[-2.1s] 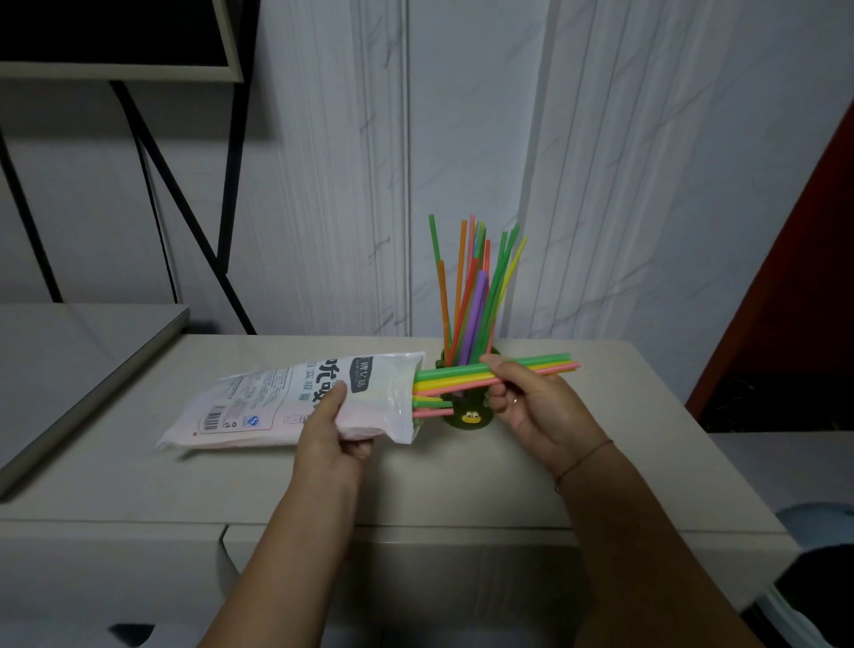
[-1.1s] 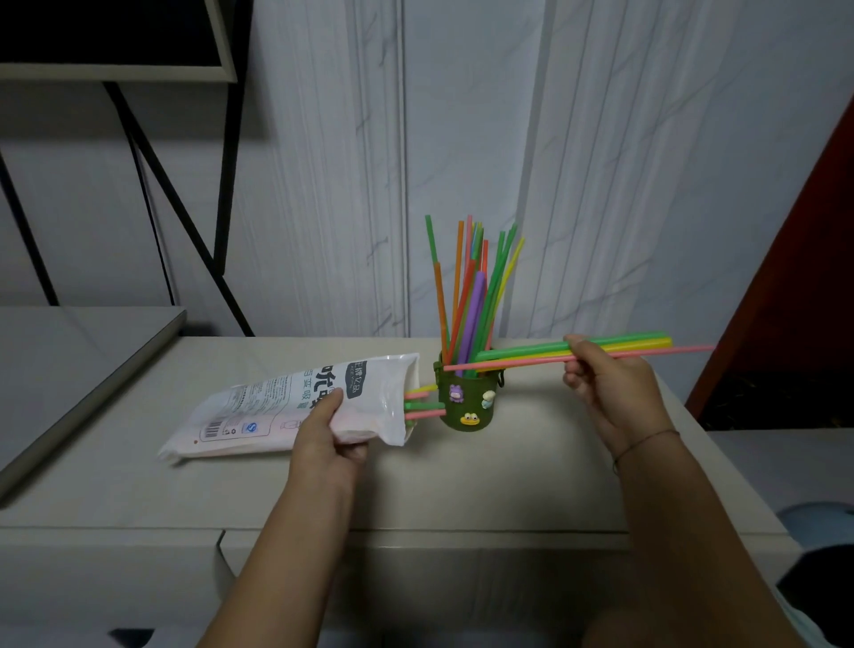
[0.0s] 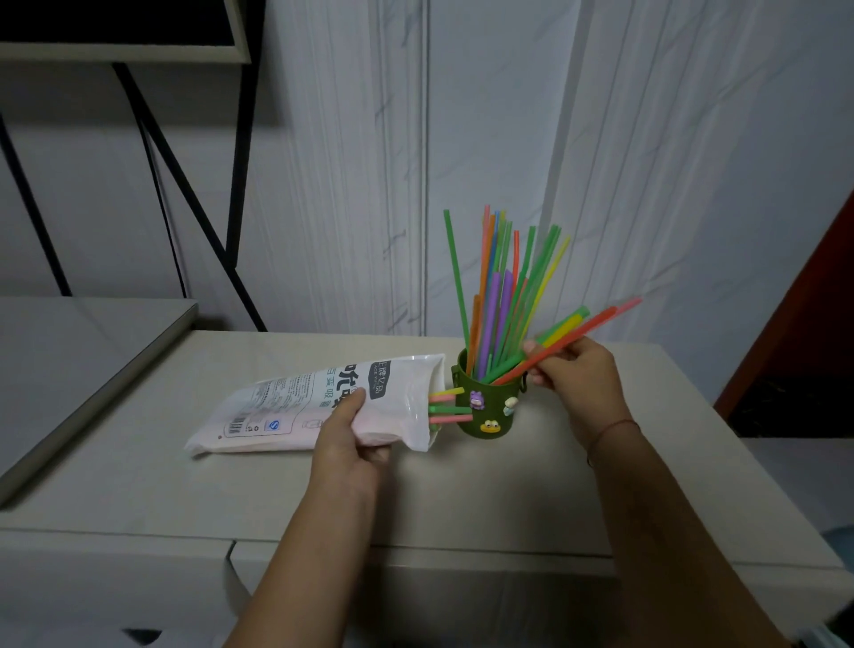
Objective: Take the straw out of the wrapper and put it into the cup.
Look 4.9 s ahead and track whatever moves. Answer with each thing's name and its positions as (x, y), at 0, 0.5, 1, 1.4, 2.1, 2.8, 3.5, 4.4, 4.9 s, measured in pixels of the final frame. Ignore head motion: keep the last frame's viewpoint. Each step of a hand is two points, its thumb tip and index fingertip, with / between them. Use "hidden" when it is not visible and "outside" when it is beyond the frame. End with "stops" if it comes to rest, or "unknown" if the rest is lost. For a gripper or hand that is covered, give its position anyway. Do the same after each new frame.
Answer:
white plastic straw bag: (324, 408) (325, 411) (312, 413) (291, 417) (296, 422) (304, 420) (309, 417) (303, 417) (281, 433)
bunch of green, pink and yellow straws: (447, 408) (453, 415) (467, 432) (464, 406) (463, 408) (474, 398) (502, 391) (517, 389) (612, 362)
left hand: (379, 389)/(367, 385) (379, 392)/(363, 390) (386, 395)/(367, 385) (365, 397)/(342, 392) (365, 400)/(349, 389) (367, 394)/(352, 386) (371, 393)/(352, 384) (365, 397)/(354, 394) (347, 402)/(337, 403)
right hand: (527, 343)/(530, 346) (521, 380)/(522, 380) (455, 418)/(453, 417) (507, 384)/(504, 390) (505, 385)/(502, 384) (478, 385)/(472, 377) (483, 379)/(472, 374) (497, 374)/(488, 376) (595, 345)/(586, 350)

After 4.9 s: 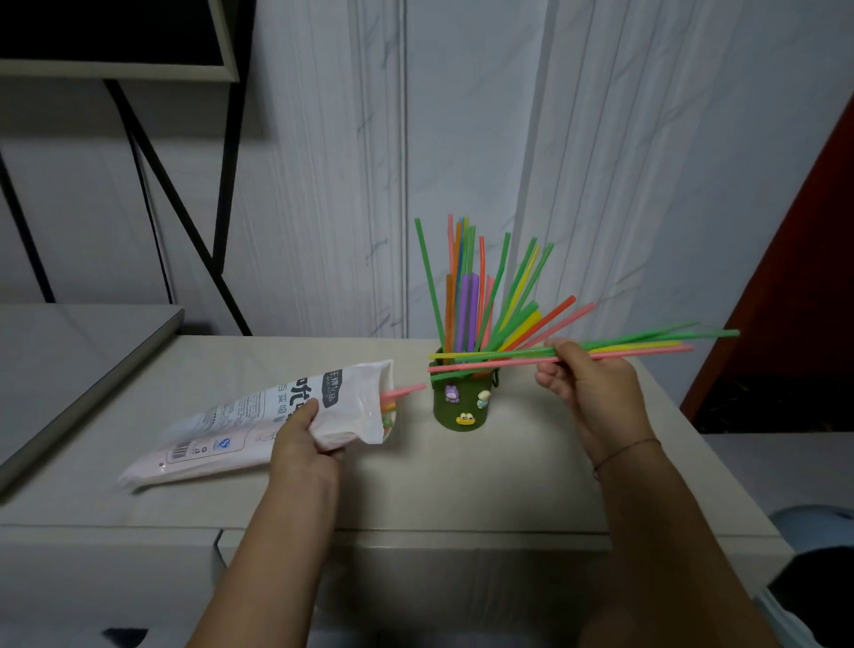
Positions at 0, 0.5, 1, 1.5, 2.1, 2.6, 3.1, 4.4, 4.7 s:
white plastic straw bag: (267, 425) (275, 419) (287, 414) (295, 411) (297, 383) (274, 359) (292, 414) (277, 419) (292, 415)
bunch of green, pink and yellow straws: (567, 351) (557, 326) (517, 325) (519, 330) (515, 337) stops
bunch of pink, green and orange straws: (398, 397) (402, 396) (408, 396) (413, 399) (455, 423) (446, 432) (423, 408) (459, 384) (478, 379)
left hand: (330, 396)/(320, 397) (335, 395)/(325, 392) (344, 393)/(333, 393) (347, 393)/(335, 390) (371, 384)/(351, 379) (361, 372)/(333, 359) (351, 393)/(337, 388) (338, 393)/(326, 388) (354, 395)/(339, 389)
right hand: (555, 338)/(547, 343) (536, 324)/(528, 331) (485, 354)/(485, 352) (503, 348)/(502, 353) (461, 388)/(438, 409) (438, 402)/(432, 406) (434, 375)/(434, 383) (505, 359)/(501, 363) (465, 365)/(463, 366)

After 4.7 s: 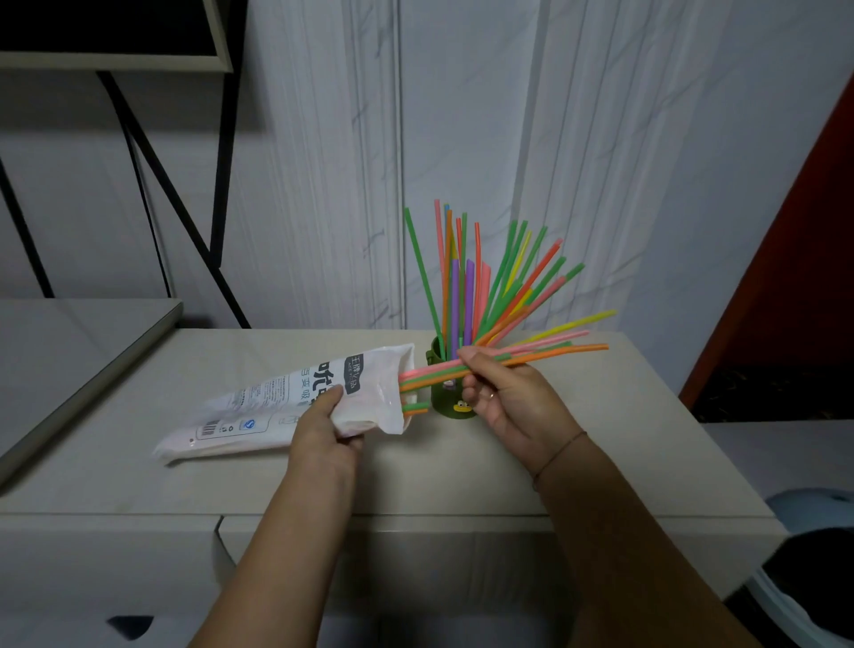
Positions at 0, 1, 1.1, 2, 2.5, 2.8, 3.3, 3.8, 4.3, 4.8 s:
white plastic straw bag: (291, 404) (282, 402) (283, 402) (287, 402) (295, 396) (295, 396) (289, 388) (277, 321) (275, 384) (283, 399)
bunch of pink, green and orange straws: (474, 363) (548, 340) (572, 337) (619, 306) (524, 293) (512, 304) stops
bunch of pink, orange and green straws: hidden hidden hidden hidden hidden hidden hidden (446, 425) (425, 406) (432, 377)
left hand: (352, 383)/(337, 378) (344, 381)/(327, 376) (343, 382)/(328, 376) (342, 381)/(329, 376) (350, 379)/(336, 378) (350, 379)/(338, 380) (350, 371)/(334, 369) (382, 350)/(349, 337) (351, 375)/(328, 368) (346, 374)/(329, 372)
right hand: (461, 351)/(460, 351) (524, 330)/(520, 335) (541, 325)/(538, 331) (581, 301)/(579, 311) (493, 319)/(490, 328) (493, 328)/(496, 327) (495, 343)/(497, 362) (437, 384)/(410, 391) (429, 391)/(423, 393) (465, 354)/(459, 356)

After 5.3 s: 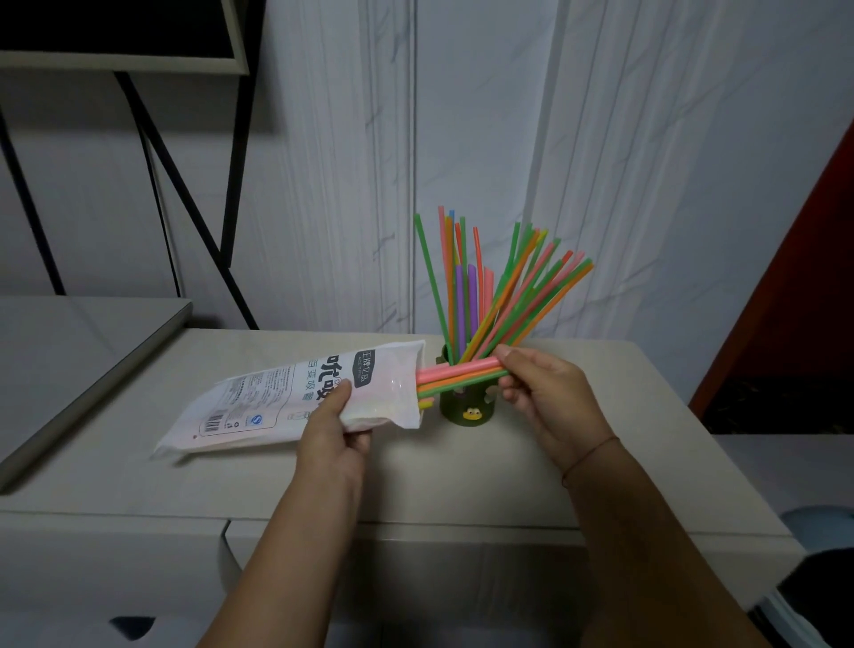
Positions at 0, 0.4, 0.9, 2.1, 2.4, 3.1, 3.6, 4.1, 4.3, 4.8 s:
white plastic straw bag: (299, 398) (299, 397) (306, 396) (286, 398) (291, 394) (268, 408) (271, 409) (278, 407) (282, 404) (290, 399)
bunch of pink, orange and green straws: (450, 375) (456, 372) (479, 368) (544, 354) (538, 353) (570, 346) (612, 341) (563, 324) (531, 323) (524, 319)
left hand: (360, 380)/(343, 373) (359, 378)/(338, 374) (371, 381)/(349, 376) (358, 384)/(336, 380) (364, 381)/(342, 376) (341, 387)/(324, 388) (341, 388)/(326, 391) (348, 386)/(335, 382) (351, 386)/(330, 387) (353, 382)/(335, 378)
right hand: (498, 349)/(491, 352) (481, 355)/(475, 354) (468, 358)/(462, 354) (541, 335)/(535, 339) (523, 339)/(522, 342) (566, 329)/(562, 337) (610, 322)/(607, 332) (540, 322)/(534, 333) (506, 328)/(502, 342) (517, 325)/(520, 329)

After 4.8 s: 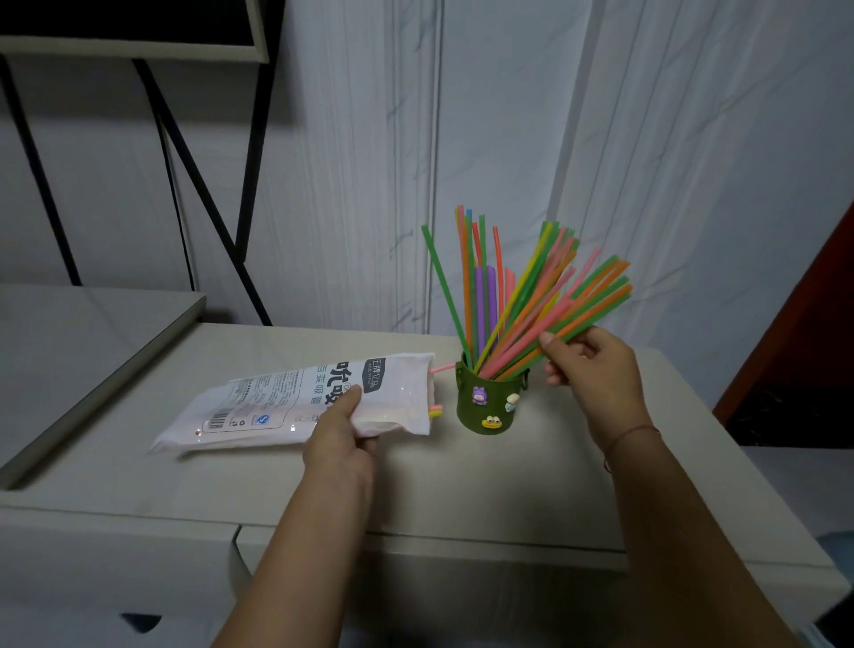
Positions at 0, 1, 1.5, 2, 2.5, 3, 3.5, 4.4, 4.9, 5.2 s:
white plastic straw bag: (304, 402) (281, 366) (244, 317) (270, 404) (294, 406) (316, 401) (288, 406) (286, 409) (304, 404) (312, 401)
bunch of pink, orange and green straws: (554, 327) (549, 344) (549, 344) (549, 344) (549, 344) (549, 344) (549, 344) hidden hidden hidden
bunch of pink straws: hidden (452, 413) (446, 435) (441, 402) (467, 395) (479, 400) (500, 385) (659, 341) (567, 326) (545, 330)
bunch of blue and yellow straws: hidden hidden hidden (419, 419) (436, 419) (458, 427) (432, 416) (430, 401) (441, 412) (444, 408)
left hand: (369, 386)/(351, 381) (370, 366)/(343, 354) (362, 360)/(332, 343) (338, 387)/(319, 380) (360, 388)/(343, 382) (381, 387)/(363, 387) (356, 385)/(343, 382) (354, 387)/(337, 385) (366, 387)/(347, 385) (370, 383)/(350, 382)
right hand: (544, 332)/(548, 337) (486, 388)/(452, 409) (445, 402)/(416, 419) (480, 382)/(475, 383) (472, 380)/(466, 377) (459, 393)/(446, 389) (517, 373)/(512, 373) (669, 324)/(661, 324) (542, 328)/(537, 340) (517, 337)/(515, 357)

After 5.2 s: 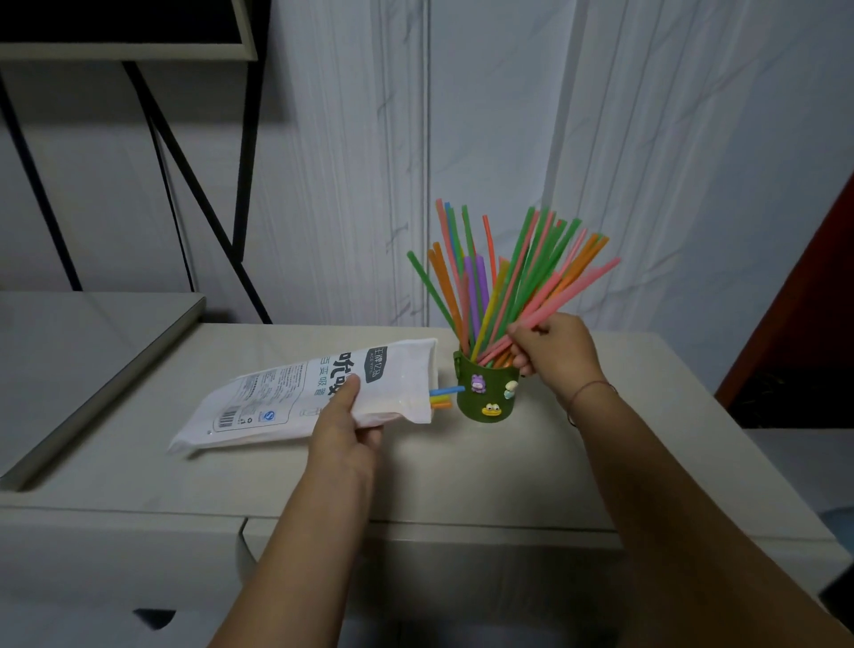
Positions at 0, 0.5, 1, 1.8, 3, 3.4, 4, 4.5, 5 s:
white plastic straw bag: (312, 394) (293, 387) (298, 394) (296, 398) (321, 393) (320, 382) (309, 386) (278, 351) (264, 339)
bunch of pink straws: (540, 315) (530, 337) (530, 337) (530, 337) hidden hidden hidden hidden hidden
bunch of blue and yellow straws: (443, 397) (445, 406) (457, 406) (496, 372) (599, 310) (557, 320) (555, 326) (547, 326) (547, 326)
left hand: (369, 374)/(350, 374) (362, 370)/(338, 368) (368, 379)/(343, 376) (363, 383)/(340, 380) (375, 375)/(357, 371) (378, 366)/(359, 360) (373, 371)/(352, 362) (372, 368)/(347, 359) (367, 366)/(342, 353)
right hand: (513, 324)/(512, 343) (503, 375)/(508, 395) (476, 392)/(470, 393) (535, 350)/(537, 352) (553, 324)/(548, 333) (510, 350)/(512, 356) (524, 335)/(527, 352) (470, 387)/(440, 407) (427, 414)/(412, 424)

